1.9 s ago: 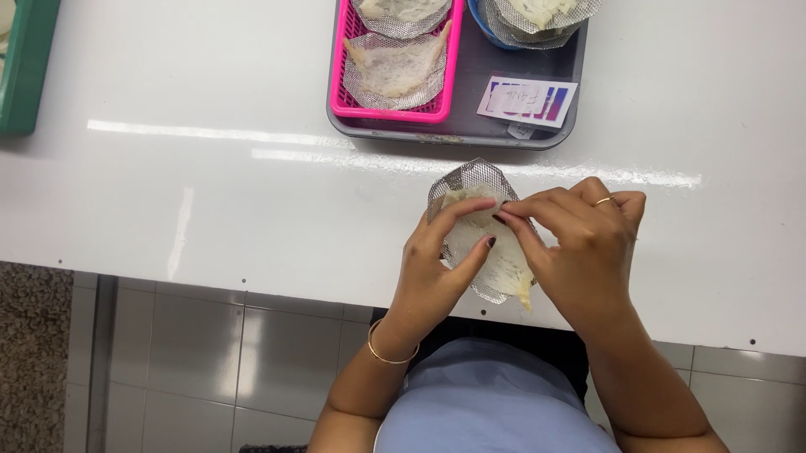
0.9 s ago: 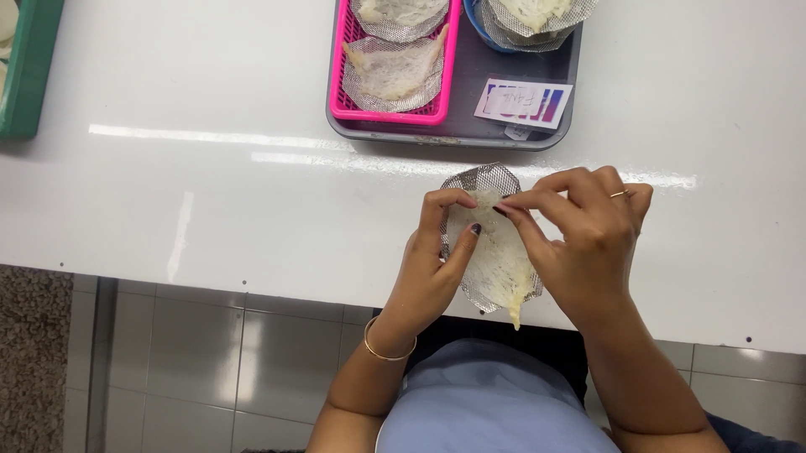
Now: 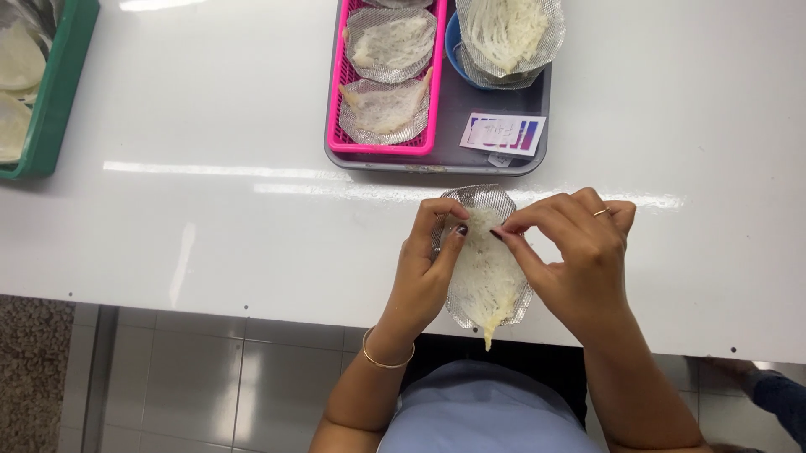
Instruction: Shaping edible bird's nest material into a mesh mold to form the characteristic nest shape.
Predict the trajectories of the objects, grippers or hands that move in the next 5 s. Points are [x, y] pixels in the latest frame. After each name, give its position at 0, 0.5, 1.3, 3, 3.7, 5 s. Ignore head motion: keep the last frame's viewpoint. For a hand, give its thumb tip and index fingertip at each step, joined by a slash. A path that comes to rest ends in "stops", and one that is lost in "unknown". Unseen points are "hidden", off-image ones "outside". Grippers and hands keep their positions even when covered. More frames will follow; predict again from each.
mesh mold with bird's nest with a yellow tip: [484, 259] [476, 251] [586, 72] outside outside hidden
mesh mold with round bird's nest: hidden outside outside outside outside [470, 273]
left hand: [458, 229]/[462, 218] [448, 220]/[449, 178] [408, 230]/[415, 236] [415, 251]/[419, 245] [411, 258]/[397, 226] [449, 290]/[467, 233]
right hand: [501, 220]/[512, 233] [522, 242]/[518, 243] [637, 70]/[630, 80] outside outside [466, 248]/[473, 247]

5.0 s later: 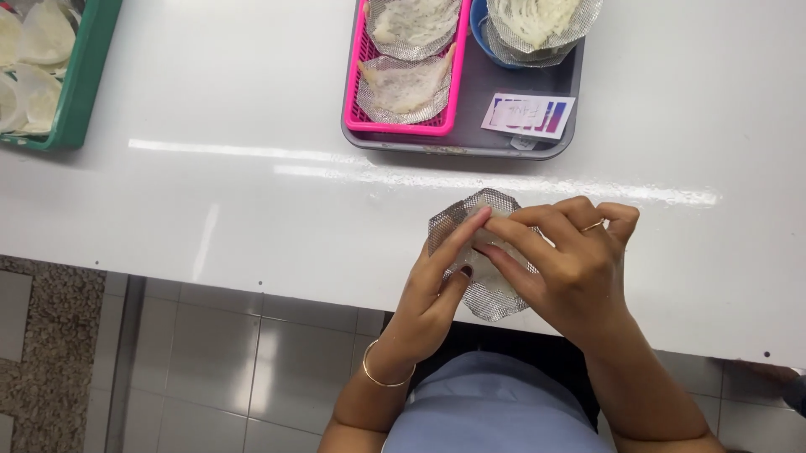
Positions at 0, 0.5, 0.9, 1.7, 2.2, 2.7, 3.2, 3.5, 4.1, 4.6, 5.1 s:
mesh mold with round bird's nest: [486, 253] [482, 251] [476, 252] [472, 246] [464, 232] [462, 230] [462, 228] [460, 226] [464, 229] [468, 235] [471, 236]
left hand: [463, 271]/[485, 211] [462, 274]/[480, 210] [473, 246]/[476, 214] [463, 247]/[472, 210] [446, 234]/[461, 199] [465, 244]/[457, 195] [458, 245]/[457, 194] [457, 244]/[453, 194] [475, 247]/[459, 195] [481, 256]/[469, 203] [475, 257]/[473, 205]
right hand: [483, 228]/[491, 226] [492, 232]/[501, 226] [509, 224]/[498, 229] [483, 229]/[491, 224] [494, 241]/[484, 242] [485, 250]/[487, 249] [489, 257]/[481, 254] [498, 254]/[486, 258] [487, 225]/[494, 230] [477, 227]/[484, 229] [487, 235]/[478, 234]

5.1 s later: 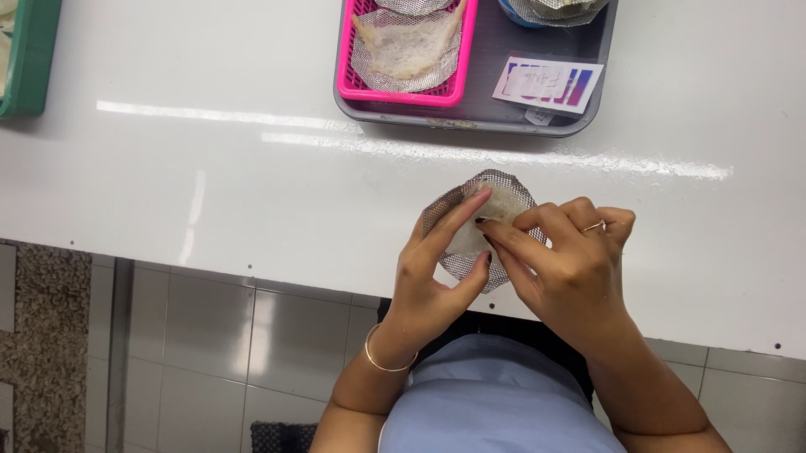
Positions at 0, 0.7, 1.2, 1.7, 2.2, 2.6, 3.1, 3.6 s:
mesh mold with round bird's nest: [481, 229] [482, 220] [482, 218] [480, 207] [482, 211] [479, 211] [496, 229] [495, 238]
left hand: [484, 250]/[484, 194] [459, 260]/[475, 185] [453, 260]/[471, 185] [450, 247]/[459, 174] [449, 240]/[467, 177] [458, 243]/[458, 177] [464, 252]/[466, 187] [461, 257]/[480, 193]
right hand: [497, 224]/[488, 224] [508, 224]/[499, 220] [507, 225]/[500, 226] [490, 236]/[490, 234] [492, 231]/[484, 230] [529, 223]/[510, 226] [498, 205]/[517, 203] [520, 208]/[512, 208]

